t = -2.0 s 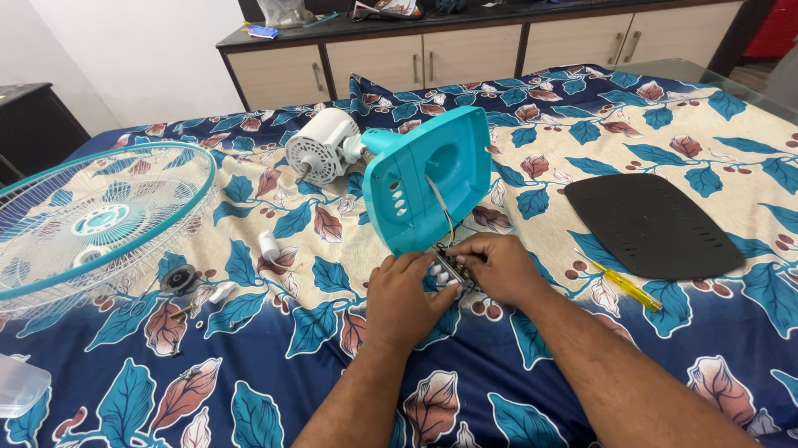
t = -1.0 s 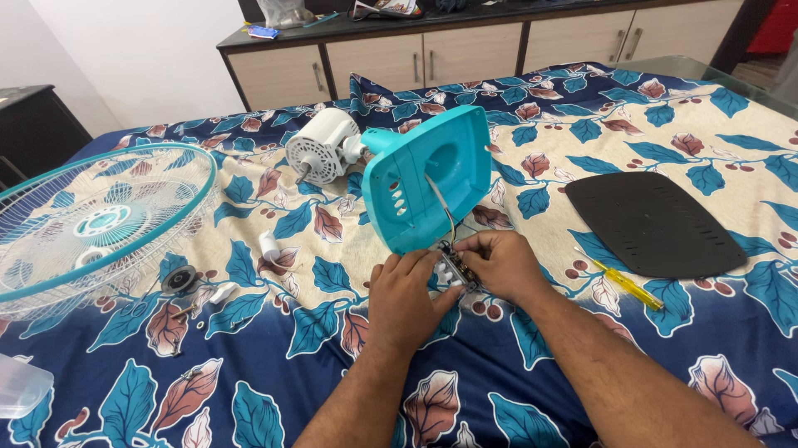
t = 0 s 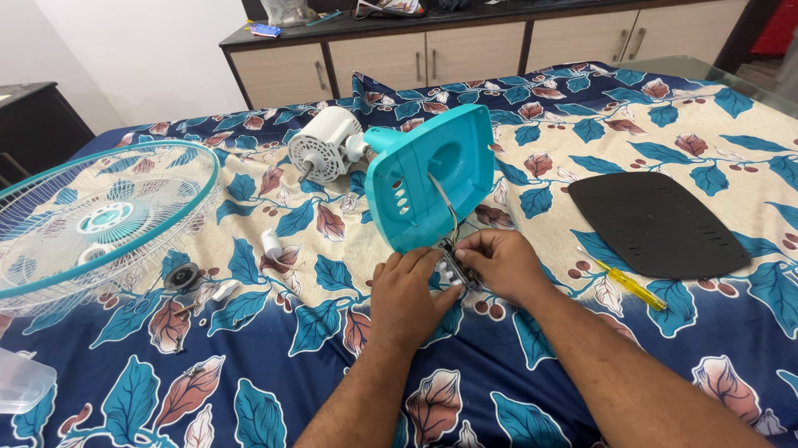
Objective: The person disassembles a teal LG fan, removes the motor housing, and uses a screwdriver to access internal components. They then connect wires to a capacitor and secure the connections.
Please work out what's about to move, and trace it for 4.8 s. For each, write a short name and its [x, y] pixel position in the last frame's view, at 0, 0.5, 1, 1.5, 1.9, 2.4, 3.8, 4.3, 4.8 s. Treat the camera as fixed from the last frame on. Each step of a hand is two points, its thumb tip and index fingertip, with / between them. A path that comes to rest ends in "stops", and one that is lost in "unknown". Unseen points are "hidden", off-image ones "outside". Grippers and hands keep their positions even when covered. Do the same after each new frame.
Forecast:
right hand: [459, 253]/[457, 251] [465, 249]/[466, 244] [466, 250]/[464, 240] [459, 264]/[458, 245] [458, 255]/[461, 238] [457, 250]/[460, 235] [469, 246]/[474, 238] [469, 257]/[462, 245] [472, 248]/[466, 248]

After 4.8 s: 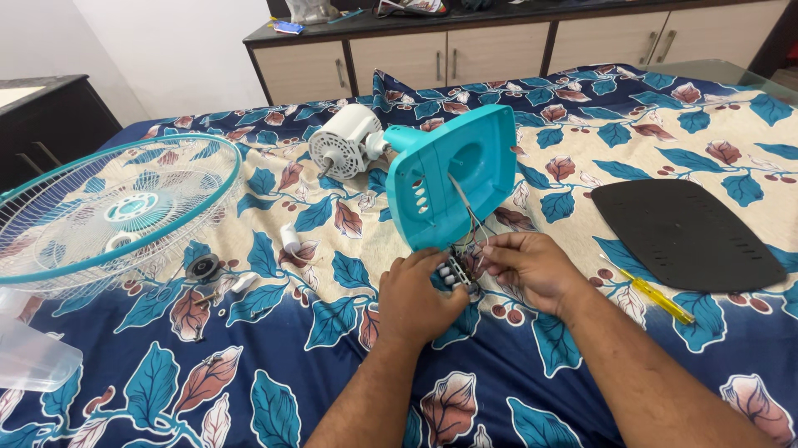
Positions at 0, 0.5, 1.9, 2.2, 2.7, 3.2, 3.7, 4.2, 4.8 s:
push-button switch block with wires: [455, 273] [460, 273] [458, 274] [457, 273] [461, 271] [459, 273] [433, 278] [435, 275] [431, 270]
left hand: [463, 289]/[446, 254] [466, 272]/[461, 268] [462, 296]/[447, 256] [460, 295]/[445, 255] [462, 295]/[448, 255] [459, 295]/[447, 254] [430, 296]/[423, 265] [444, 289]/[433, 272] [442, 287]/[438, 273]
right hand: [490, 251]/[484, 250] [482, 251]/[480, 252] [487, 262]/[483, 256] [487, 261]/[486, 255] [487, 262]/[483, 256] [481, 263]/[478, 256] [452, 266]/[450, 265] [450, 267]/[448, 270] [446, 263]/[445, 272]

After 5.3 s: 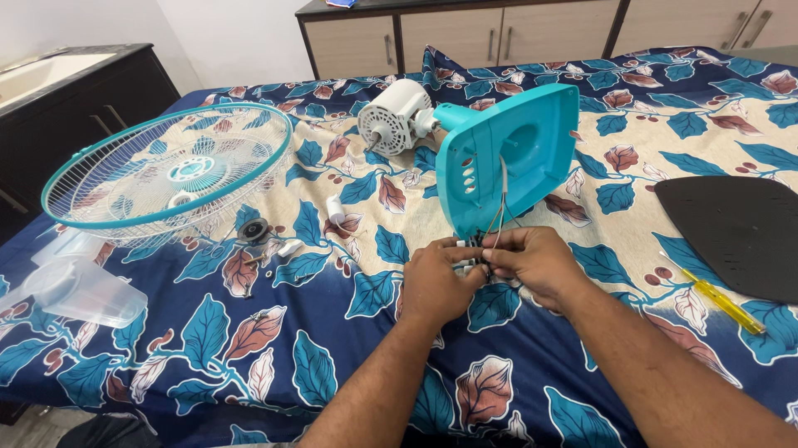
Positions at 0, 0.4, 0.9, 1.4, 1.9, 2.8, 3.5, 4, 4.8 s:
push-button switch block with wires: [471, 258] [473, 258] [474, 256] [476, 257] [474, 260] [480, 255] [482, 253] [494, 251] [489, 260]
left hand: [485, 270]/[479, 252] [484, 271]/[481, 252] [484, 272]/[480, 253] [485, 270]/[480, 253] [481, 270]/[471, 253] [490, 271]/[467, 247] [490, 272]/[470, 248] [497, 273]/[480, 242] [502, 280]/[479, 234]
right hand: [490, 253]/[487, 247] [491, 250]/[488, 243] [493, 247]/[489, 236] [494, 252]/[496, 234] [544, 226]/[542, 217] [539, 235]/[530, 242] [510, 235]/[514, 229] [525, 236]/[526, 239] [521, 256]/[521, 258]

